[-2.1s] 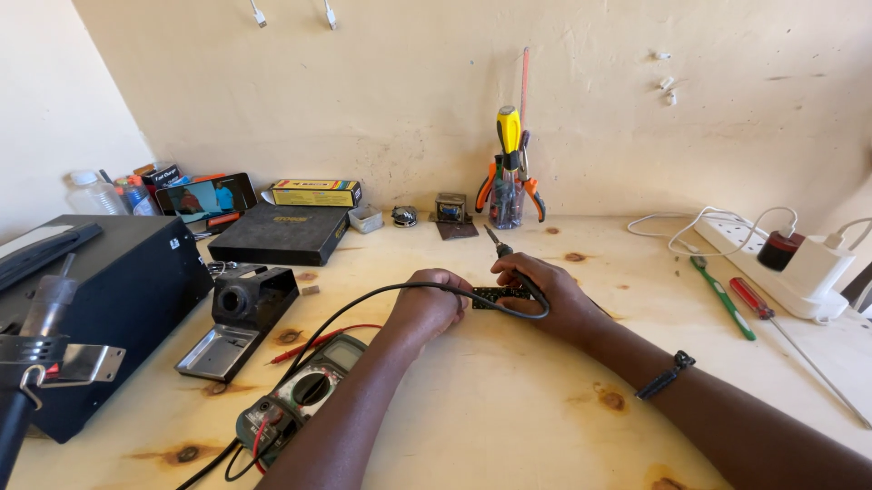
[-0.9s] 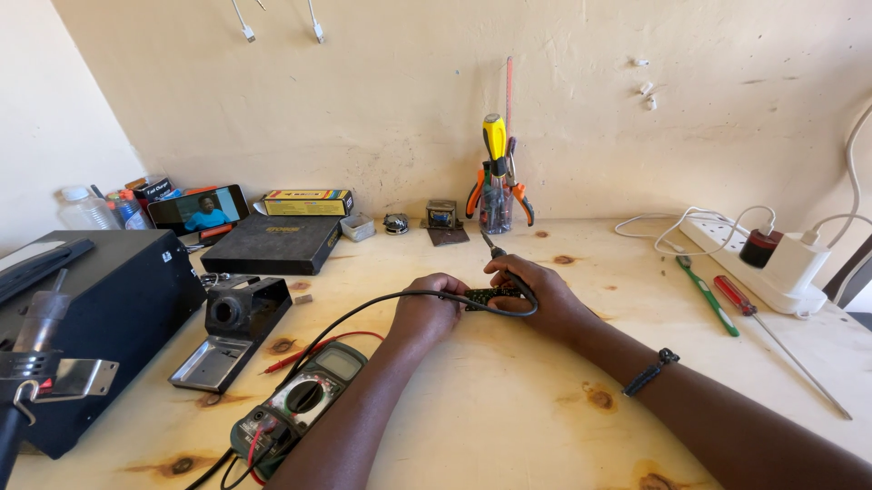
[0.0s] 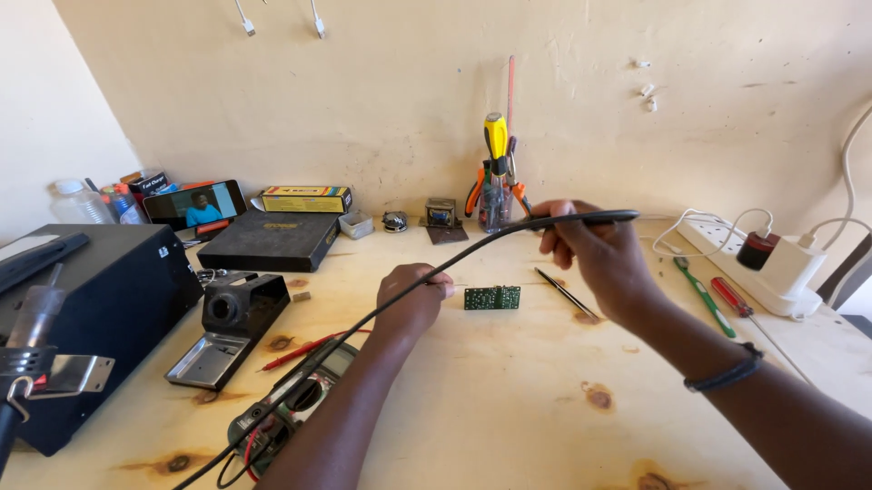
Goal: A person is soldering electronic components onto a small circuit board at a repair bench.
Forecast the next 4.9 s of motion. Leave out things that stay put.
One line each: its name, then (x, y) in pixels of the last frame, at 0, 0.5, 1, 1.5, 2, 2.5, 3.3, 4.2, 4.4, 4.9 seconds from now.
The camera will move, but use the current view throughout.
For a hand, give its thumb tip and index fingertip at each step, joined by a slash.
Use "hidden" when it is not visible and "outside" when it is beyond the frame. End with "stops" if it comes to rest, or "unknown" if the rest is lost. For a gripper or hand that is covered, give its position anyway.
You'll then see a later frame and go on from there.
black soldering iron: (565, 219) (537, 307) (547, 288) (553, 284) (540, 274) (539, 282) (533, 283) stops
short piece of solder wire: (454, 284) (461, 301) (464, 303) (469, 297) (455, 292) (454, 290) (456, 290) (455, 289) (455, 290) (452, 274)
left hand: (450, 288)/(454, 284) (454, 307)/(459, 306) (460, 313)/(464, 305) (468, 307)/(467, 307) (448, 299)/(452, 295) (443, 291)/(449, 296) (447, 292)/(451, 297) (448, 292)/(452, 297) (447, 292)/(453, 298) (443, 282)/(448, 283)
right hand: (554, 201)/(535, 209) (514, 313)/(515, 301) (525, 282)/(528, 287) (538, 272)/(538, 281) (522, 269)/(521, 274) (521, 282)/(518, 280) (515, 286)/(517, 281) (512, 291)/(515, 282) stops

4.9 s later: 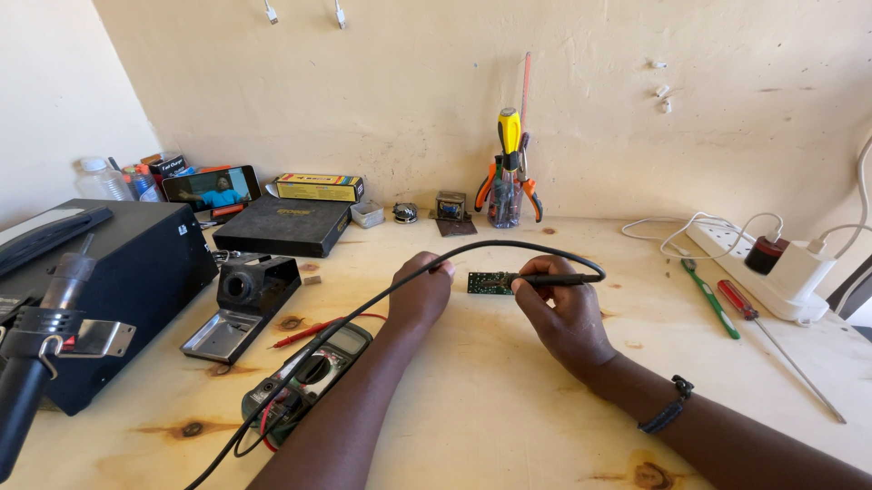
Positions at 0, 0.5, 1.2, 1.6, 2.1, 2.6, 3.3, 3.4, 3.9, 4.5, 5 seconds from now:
short piece of solder wire: (459, 264) (468, 262) (470, 265) (471, 263) (470, 264) (470, 264) (458, 279) stops
left hand: (450, 271)/(455, 273) (468, 274)/(469, 269) (469, 276)/(472, 270) (470, 274)/(475, 269) (470, 274)/(474, 269) (469, 274)/(474, 269) (445, 278)/(451, 273) (446, 282)/(451, 278) stops

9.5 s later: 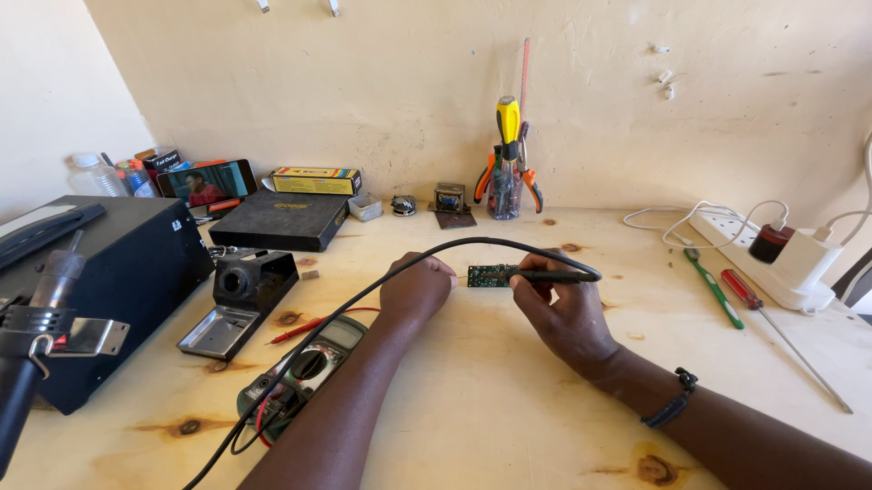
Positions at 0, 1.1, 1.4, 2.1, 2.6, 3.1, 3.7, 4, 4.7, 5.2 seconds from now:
black soldering iron: (534, 274) (545, 273) (544, 273) (542, 273) (543, 274) (544, 273) (546, 274) (546, 271) (563, 246) (545, 253)
left hand: (439, 281)/(457, 275) (450, 280)/(461, 279) (451, 280)/(463, 280) (455, 282)/(466, 281) (457, 281)/(466, 281) (453, 281)/(461, 280) (454, 284)/(462, 283) (451, 281)/(461, 280) (451, 283)/(456, 290) (456, 275)/(467, 277)
right hand: (517, 280)/(520, 272) (529, 274)/(531, 266) (527, 273)/(529, 267) (525, 274)/(528, 267) (527, 273)/(528, 267) (527, 274)/(531, 268) (528, 275)/(531, 271) (537, 269)/(539, 272) (548, 245)/(551, 230) (538, 280)/(531, 243)

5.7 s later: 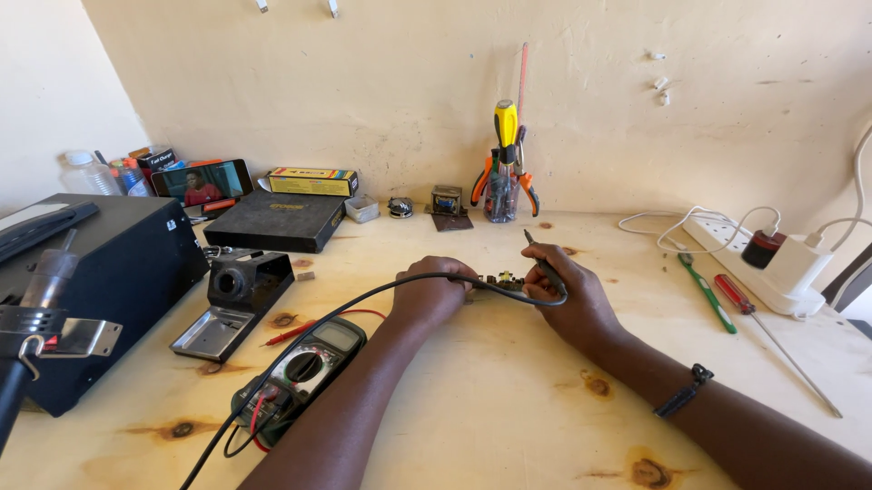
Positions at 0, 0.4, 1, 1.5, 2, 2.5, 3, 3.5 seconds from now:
black soldering iron: (542, 264) (541, 272) (532, 286) (529, 289) (527, 290) (525, 291) (526, 291) (532, 287)
small green circuit board: (501, 283) (503, 260) (501, 258) (502, 261) (500, 264) (498, 266) (499, 266) (503, 275)
left hand: (467, 285)/(477, 281) (484, 272)/(474, 251) (484, 265)/(473, 246) (474, 271)/(472, 256) (472, 277)/(470, 268) (470, 277)/(469, 268) (469, 276)/(468, 267) (477, 276)/(476, 272)
right hand: (531, 289)/(526, 255) (532, 278)/(524, 258) (529, 281)/(514, 276) (528, 284)/(510, 277) (525, 286)/(508, 278) (523, 288)/(506, 281) (522, 288)/(506, 283) (531, 282)/(515, 272)

